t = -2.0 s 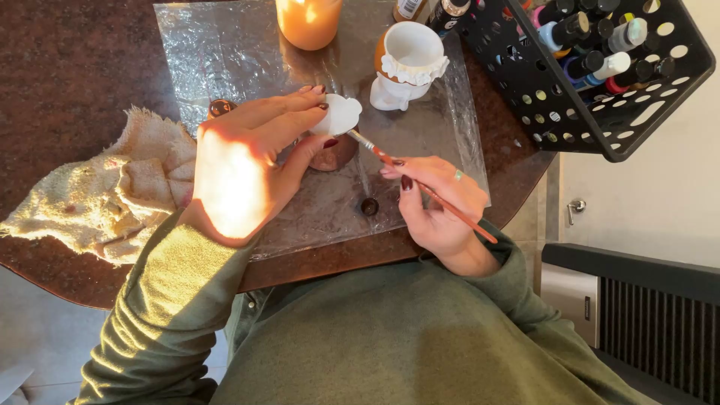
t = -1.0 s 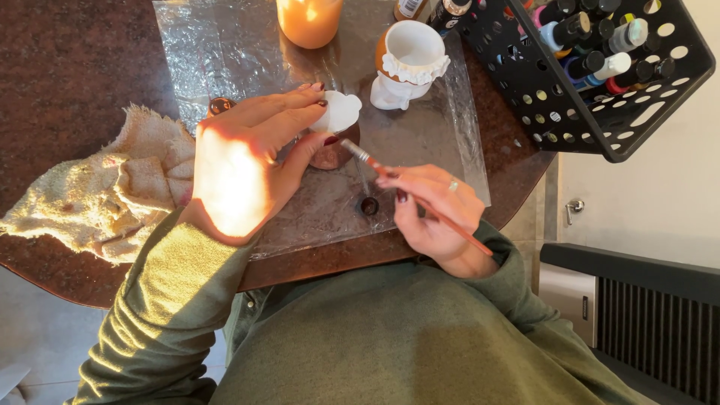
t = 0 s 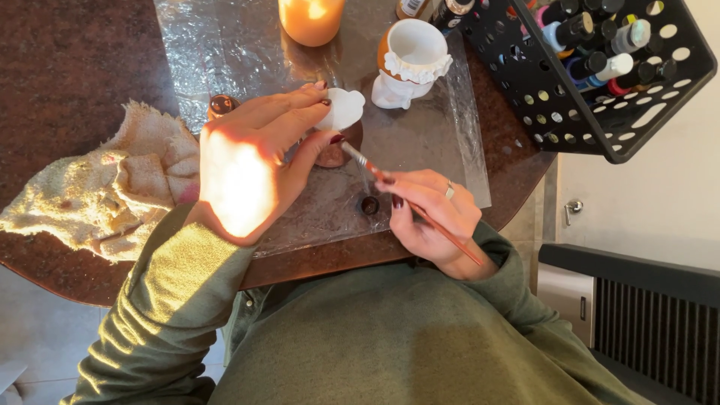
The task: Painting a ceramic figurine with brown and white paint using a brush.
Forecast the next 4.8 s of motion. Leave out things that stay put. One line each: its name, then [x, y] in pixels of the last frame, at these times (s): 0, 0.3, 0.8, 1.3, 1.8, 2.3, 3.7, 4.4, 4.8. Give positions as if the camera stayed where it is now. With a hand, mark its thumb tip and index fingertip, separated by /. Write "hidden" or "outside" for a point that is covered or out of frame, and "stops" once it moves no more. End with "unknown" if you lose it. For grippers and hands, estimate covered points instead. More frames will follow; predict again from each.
red-handled paintbrush: [412, 204] [414, 213] [412, 203] [438, 203] [411, 208] [422, 207] [420, 218] [486, 199] [483, 222]
brown and white ceramic figurine: [336, 128] [337, 127] [337, 127] [335, 127] [337, 125] [334, 126] [336, 131] [338, 124] [359, 126]
left hand: [327, 132]/[324, 106] [326, 131]/[321, 105] [324, 132]/[318, 107] [322, 130]/[317, 107] [323, 128]/[319, 105] [323, 130]/[320, 103] [324, 134]/[318, 109] [326, 125]/[320, 99] [351, 146]/[345, 115]
right hand: [399, 190]/[394, 181] [398, 200]/[391, 190] [402, 189]/[397, 182] [426, 193]/[421, 184] [403, 197]/[401, 190] [408, 194]/[407, 186] [407, 202]/[407, 198] [486, 190]/[482, 181] [469, 209]/[464, 206]

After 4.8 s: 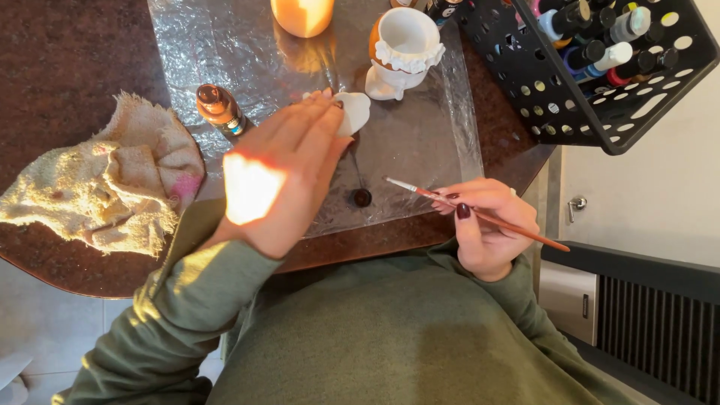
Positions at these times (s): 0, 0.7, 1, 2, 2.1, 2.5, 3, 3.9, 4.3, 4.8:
red-handled paintbrush: [477, 214] [476, 209] [474, 208] [440, 214] [435, 212] [434, 215] [484, 168] [423, 203] [424, 199] [426, 211]
brown and white ceramic figurine: [349, 117] [339, 127] [336, 129] [333, 136] [333, 136] [333, 136] [333, 136] [343, 129] stops
left hand: [342, 138]/[335, 105] [326, 146]/[362, 90] [309, 143]/[350, 91] [356, 229]/[343, 200] [365, 221]/[348, 193] [365, 215]/[353, 198] [320, 175]/[316, 137] [328, 146]/[329, 125] stops
right hand: [463, 202]/[458, 198] [464, 197]/[459, 193] [463, 197]/[458, 193] [408, 209]/[408, 205] [405, 207]/[405, 204] [401, 211]/[401, 205] [492, 163]/[486, 166] [411, 192]/[404, 187] [413, 190]/[407, 183] [412, 196]/[406, 192]

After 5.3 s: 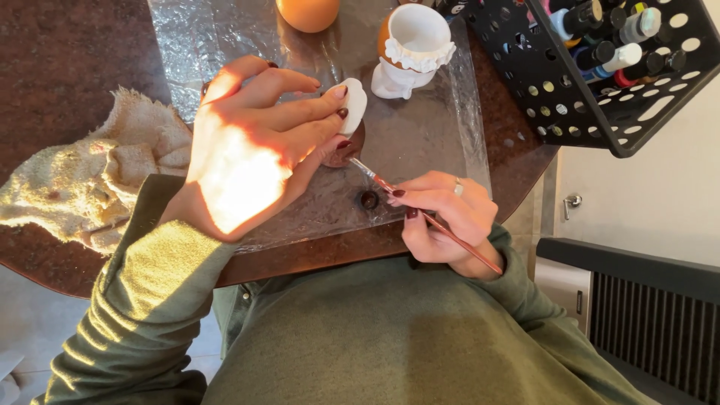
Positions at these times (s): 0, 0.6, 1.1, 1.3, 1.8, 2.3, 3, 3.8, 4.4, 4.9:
red-handled paintbrush: [424, 215] [422, 216] [422, 221] [416, 209] [426, 209] [436, 210] [431, 189] [473, 211] [453, 210] [419, 209]
brown and white ceramic figurine: [348, 123] [348, 122] [346, 122] [345, 121] [347, 121] [345, 120] [344, 121] [354, 129] [344, 122] [314, 114]
left hand: [330, 144]/[337, 119] [326, 137]/[331, 119] [325, 133]/[329, 120] [325, 133]/[329, 120] [326, 135]/[328, 119] [324, 134]/[328, 120] [324, 134]/[328, 120] [325, 154]/[343, 129] [320, 142]/[325, 124] [282, 121]/[288, 108]
right hand: [410, 200]/[404, 194] [410, 206]/[407, 199] [412, 207]/[411, 204] [407, 200]/[407, 192] [418, 198]/[416, 191] [428, 203]/[425, 192] [425, 180]/[413, 170] [454, 194]/[454, 191] [432, 198]/[422, 184] [413, 206]/[400, 189]

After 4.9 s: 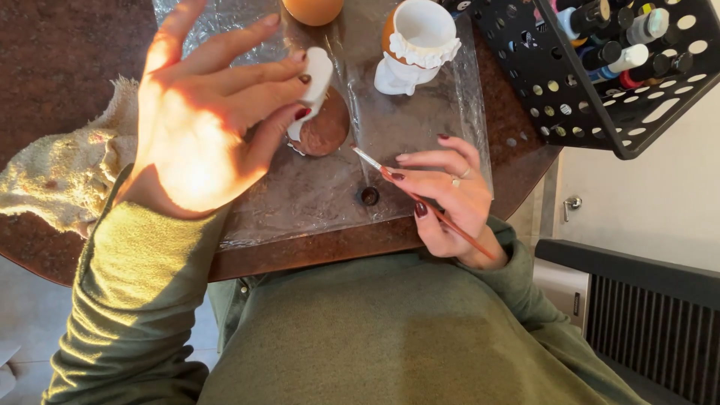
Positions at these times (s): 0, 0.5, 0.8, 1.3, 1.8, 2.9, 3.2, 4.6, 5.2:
red-handled paintbrush: [422, 202] [403, 195] [403, 188] [414, 196] [404, 188] [396, 202] [392, 206] [401, 200] [421, 204]
left hand: [288, 110]/[294, 96] [280, 101]/[289, 88] [281, 104]/[291, 92] [284, 102]/[297, 89] [288, 104]/[300, 89] stops
right hand: [416, 200]/[403, 182] [403, 194]/[384, 174] [402, 187]/[386, 165] [410, 195]/[394, 176] [404, 188]/[388, 168] [397, 203]/[380, 183] [393, 204]/[373, 183] [400, 195]/[385, 178] [418, 196]/[407, 183]

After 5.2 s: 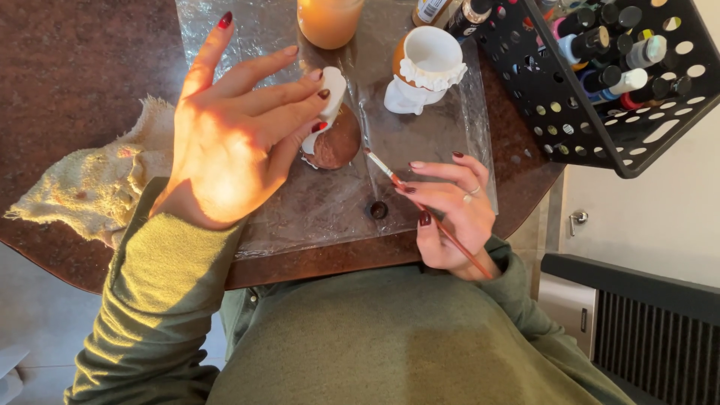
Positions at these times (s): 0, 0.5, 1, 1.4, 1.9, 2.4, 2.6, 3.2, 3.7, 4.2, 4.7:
red-handled paintbrush: [428, 214] [419, 188] [434, 191] [422, 182] [418, 190] [442, 205] [460, 207] [461, 232] [466, 226] [454, 212] [442, 192]
brown and white ceramic figurine: [331, 120] [332, 122] [333, 124] [334, 124] [334, 122] [332, 121] [335, 121] [357, 129] [358, 129] [352, 120] [350, 118]
left hand: [307, 120]/[320, 102] [315, 131]/[325, 111] [311, 129]/[324, 110] [315, 130]/[327, 109] [314, 130]/[325, 113] [310, 132]/[322, 112] [318, 136]/[321, 118] [349, 166]/[349, 139] [346, 160]/[351, 138] [344, 127]/[343, 110] [346, 124]/[349, 108]
right hand: [424, 207]/[415, 193] [415, 184]/[404, 176] [429, 186]/[417, 177] [414, 179]/[404, 163] [414, 186]/[403, 173] [440, 194]/[428, 189] [451, 196]/[441, 190] [430, 222]/[424, 220] [439, 219]/[428, 215] [446, 201]/[435, 189] [432, 177]/[422, 168]

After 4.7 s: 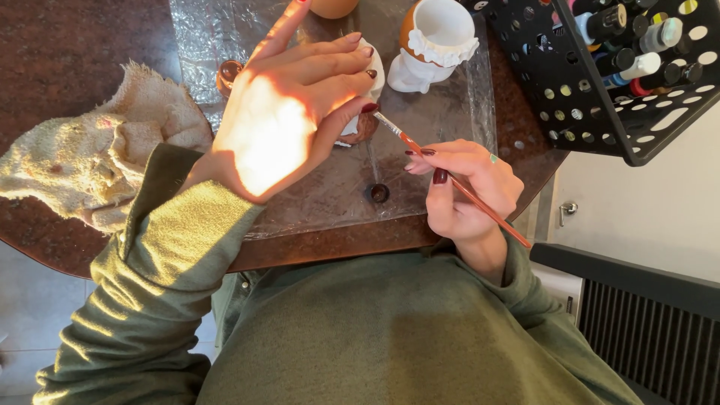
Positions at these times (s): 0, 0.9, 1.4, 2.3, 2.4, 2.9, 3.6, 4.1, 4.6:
red-handled paintbrush: [452, 179] [449, 183] [442, 189] [439, 198] [442, 200] [436, 193] [444, 185] [454, 185] [486, 195]
left hand: [356, 103]/[361, 86] [363, 108]/[368, 91] [362, 109]/[367, 92] [357, 104]/[362, 91] [355, 104]/[362, 89] [347, 98]/[354, 85] [343, 93]/[355, 84] [338, 92]/[355, 76] [352, 106]/[363, 92]
right hand: [442, 163]/[433, 153] [440, 168]/[430, 158] [432, 175]/[425, 165] [429, 184]/[419, 174] [430, 186]/[423, 174] [427, 181]/[418, 167] [437, 177]/[426, 163] [445, 174]/[434, 162] [482, 187]/[474, 176]

